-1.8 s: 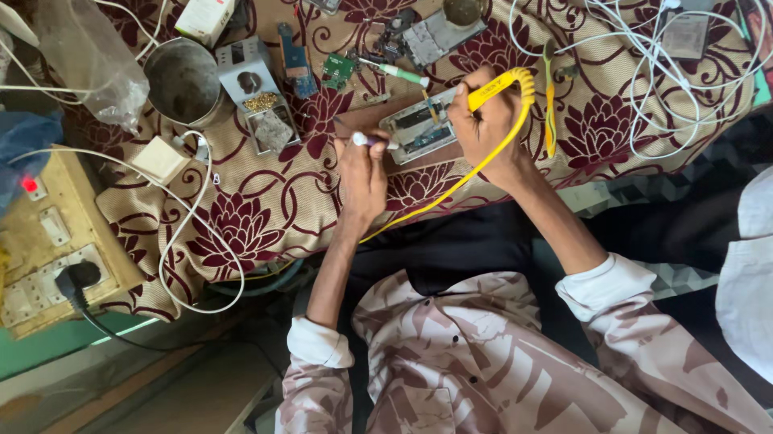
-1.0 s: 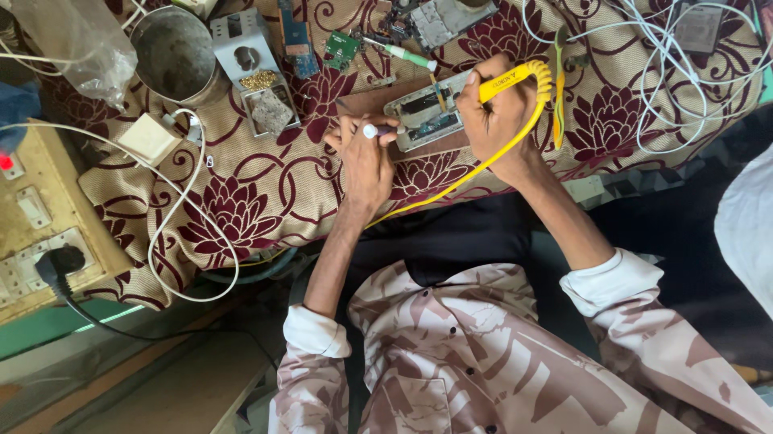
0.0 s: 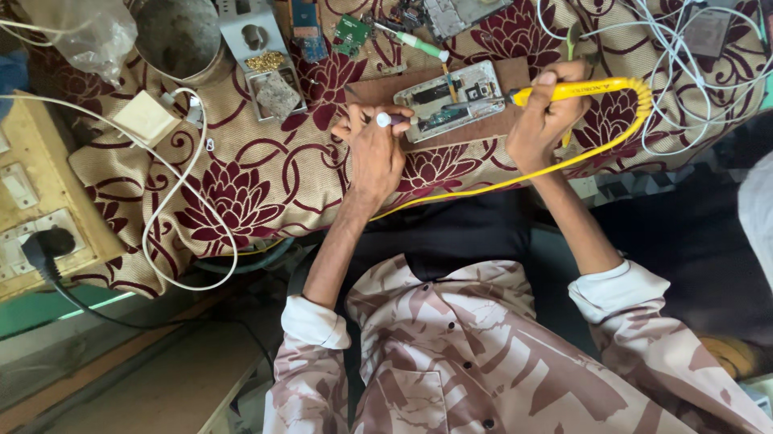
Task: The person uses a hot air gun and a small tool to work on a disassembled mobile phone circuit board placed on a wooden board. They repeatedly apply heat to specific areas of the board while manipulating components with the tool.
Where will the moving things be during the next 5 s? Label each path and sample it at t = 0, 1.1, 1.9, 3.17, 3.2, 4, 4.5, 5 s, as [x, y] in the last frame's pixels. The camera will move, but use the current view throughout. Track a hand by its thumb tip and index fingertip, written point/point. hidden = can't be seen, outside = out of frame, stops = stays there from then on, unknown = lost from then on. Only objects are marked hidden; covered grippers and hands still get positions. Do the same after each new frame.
yellow soldering iron: [543, 93] [537, 99] [522, 106] [571, 19] [567, 15] outside [554, 9] [544, 108]
small white-capped screwdriver: [391, 119] [393, 118] [396, 125] [387, 131] [387, 131] [390, 128] [385, 127] [379, 129]
left hand: [395, 126]/[404, 117] [402, 122]/[405, 119] [398, 132]/[405, 122] [391, 137]/[397, 130] [392, 137]/[397, 130] [394, 136]/[399, 128] [387, 137]/[393, 125] [385, 140]/[389, 129]
right hand: [547, 73]/[541, 84] [544, 79]/[539, 92] [505, 86]/[508, 93] [574, 1]/[566, 15] outside/[565, 10] outside outside [567, 95]/[543, 98]

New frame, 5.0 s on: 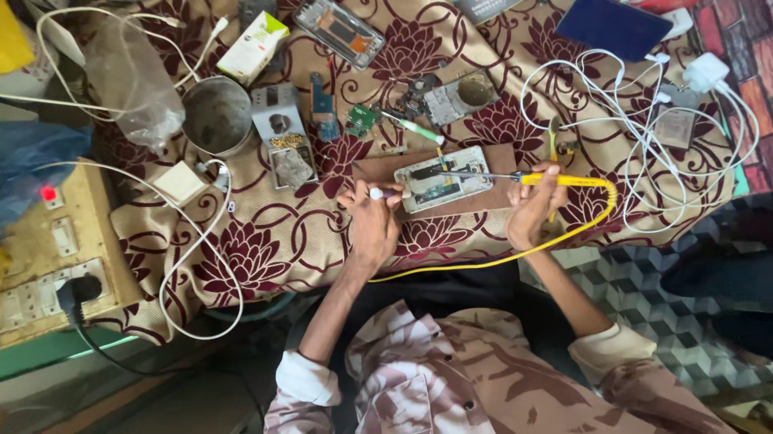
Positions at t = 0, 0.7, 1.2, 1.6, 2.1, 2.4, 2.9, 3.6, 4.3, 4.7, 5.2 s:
yellow soldering iron: [537, 180] [530, 194] [528, 196] [531, 197] [523, 198] [512, 192] [473, 172] [430, 170] [429, 157] [427, 148] [430, 143]
small white-capped screwdriver: [384, 193] [383, 195] [383, 197] [385, 195] [380, 195] [356, 189] hidden hidden hidden hidden hidden
left hand: [389, 202]/[394, 193] [389, 201]/[394, 198] [388, 198]/[395, 198] [389, 201]/[395, 195] [388, 200]/[390, 194] [364, 184]/[376, 176] [406, 200]/[413, 146] [446, 163]/[456, 149] [447, 155]/[450, 143] [444, 148]/[446, 151] [449, 147]/[448, 150]
right hand: [558, 169]/[537, 171] [543, 184]/[532, 188] [536, 182]/[528, 189] [543, 185]/[531, 190] [529, 184]/[522, 193] [507, 175]/[505, 186] [449, 169]/[459, 174] [606, 18]/[632, 1] [606, 21]/outside [613, 47]/[676, 13] [588, 63]/[662, 52]

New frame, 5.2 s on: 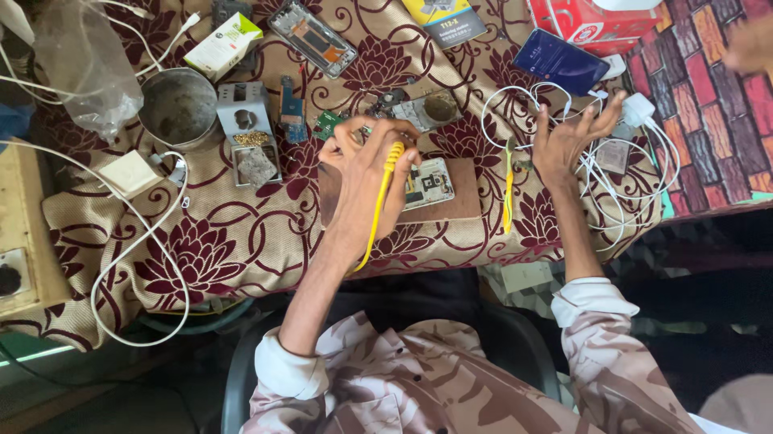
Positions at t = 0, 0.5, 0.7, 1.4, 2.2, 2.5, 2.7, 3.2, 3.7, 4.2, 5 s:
yellow soldering iron: [396, 151] [394, 156] [415, 158] [440, 184] [473, 200] [464, 218] [479, 199] [495, 197] [478, 223] [471, 227] [490, 219]
small white-capped screwdriver: hidden hidden hidden hidden [344, 163] [344, 163] [330, 178] [337, 197] [352, 222] [378, 216] [385, 207]
left hand: [414, 155]/[413, 160] [412, 162]/[421, 135] [429, 169]/[431, 131] [365, 195]/[353, 176] [352, 194]/[329, 179] [349, 192]/[327, 175] [329, 180]/[318, 174] [331, 189]/[337, 183] [357, 221]/[360, 218] [401, 240]/[415, 221] [406, 239]/[414, 230]
right hand: [541, 95]/[603, 88] [497, 175]/[524, 155] [440, 221]/[467, 191] [425, 183]/[437, 180] [476, 206]/[488, 193] [463, 221]/[480, 214] [481, 208]/[490, 196] [491, 206]/[494, 192] [467, 220]/[481, 214] [463, 234]/[471, 229] [483, 217]/[496, 217]

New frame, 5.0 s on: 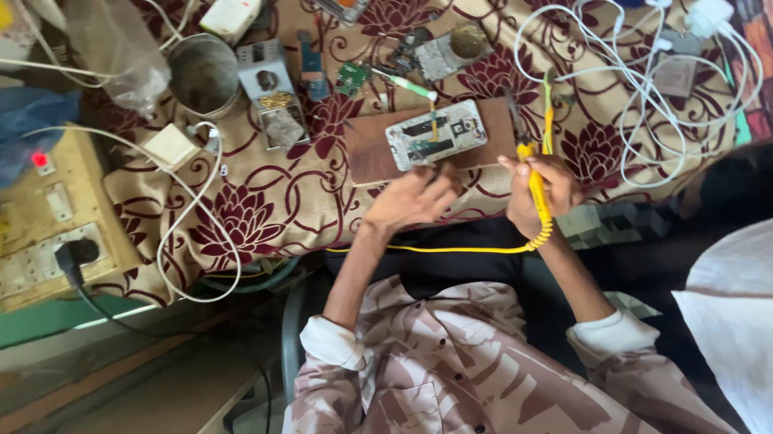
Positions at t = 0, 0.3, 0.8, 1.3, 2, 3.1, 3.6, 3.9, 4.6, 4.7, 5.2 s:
yellow soldering iron: [528, 163] [543, 158] [535, 176] [509, 181] [501, 184] [500, 194] [497, 199] [480, 209] [484, 201] stops
small white-capped screwdriver: [416, 161] [418, 157] [384, 167] [353, 148] [381, 122] [385, 127] [350, 143] [357, 137] [375, 138] [374, 140] [351, 139]
white disassembled phone: [436, 134] [436, 134] [414, 136] [405, 136] [412, 135] [419, 137] [422, 135] stops
left hand: [440, 192]/[447, 182] [436, 186]/[442, 173] [396, 198]/[397, 194] [354, 164]/[363, 146] [342, 163]/[392, 135] [421, 139]/[400, 116] [353, 143]/[351, 140] [367, 138]/[362, 144] [385, 132]/[380, 138] [382, 135]/[380, 139] [343, 129]/[356, 131]
right hand: [521, 162]/[535, 160] [538, 159]/[551, 160] [519, 170]/[540, 174] [490, 189]/[500, 182] [480, 192]/[490, 178] [484, 204]/[491, 193] [482, 214]/[489, 198] [470, 227]/[479, 207] [474, 217]/[483, 198] [475, 216]/[483, 198] [469, 217]/[484, 203]

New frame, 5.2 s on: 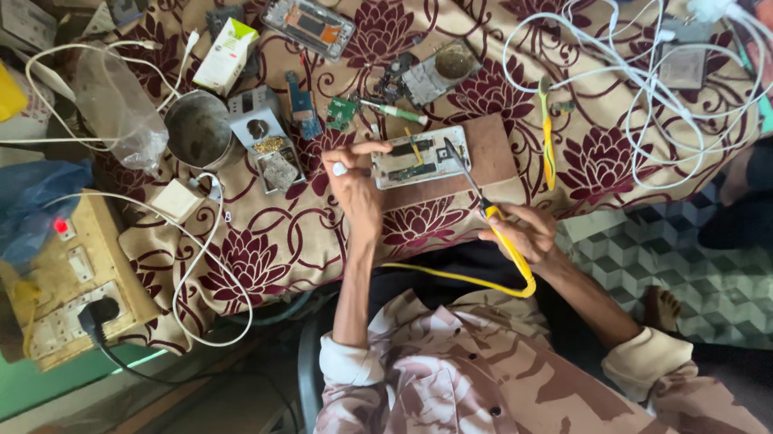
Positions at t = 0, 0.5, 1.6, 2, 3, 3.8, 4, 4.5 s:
yellow soldering iron: [494, 217] [515, 189] [499, 185] [499, 189] [530, 152] [540, 115] [527, 69] [529, 40]
small white-capped screwdriver: [349, 170] [336, 161] [357, 171] [357, 172] [356, 163] [368, 167] [372, 165] [377, 159]
left hand: [339, 163]/[354, 161] [351, 151]/[332, 140] [354, 169]/[365, 166] [350, 175]/[364, 168] [355, 162]/[363, 156] [370, 167]/[377, 163] [375, 164]/[379, 160] [379, 159]/[386, 156]
right hand: [479, 232]/[493, 218] [506, 194]/[530, 188] [492, 198]/[505, 174] [491, 204]/[501, 180] [553, 144]/[534, 145] [541, 111]/[541, 107] [523, 61]/[524, 65] [513, 33]/[521, 34]

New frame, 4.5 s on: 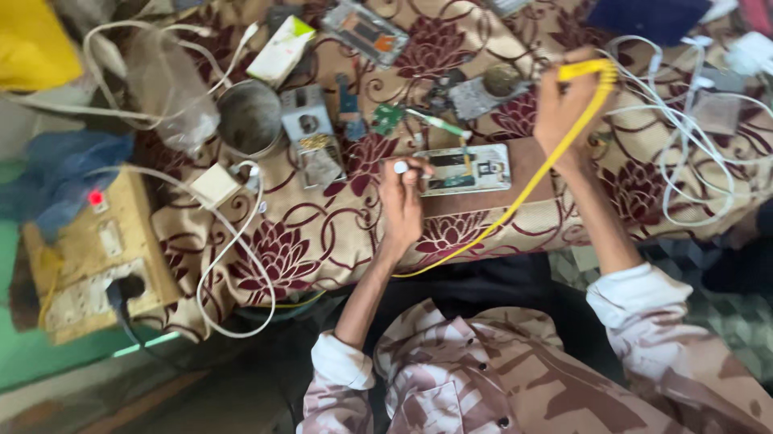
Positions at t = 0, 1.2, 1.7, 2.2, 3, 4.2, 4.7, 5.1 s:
yellow soldering iron: [570, 71] [562, 164] [550, 188] [555, 193] [558, 198] [565, 196] stops
left hand: [411, 167]/[417, 166] [396, 166]/[403, 164] [399, 168]/[407, 166] [402, 167]/[409, 165] [411, 169]/[417, 167] stops
right hand: [555, 62]/[563, 64] [591, 164]/[567, 152] [577, 191]/[550, 179] [581, 191]/[557, 184] [582, 191]/[562, 190] [595, 190]/[571, 190] [602, 186]/[577, 187] [601, 184]/[579, 187]

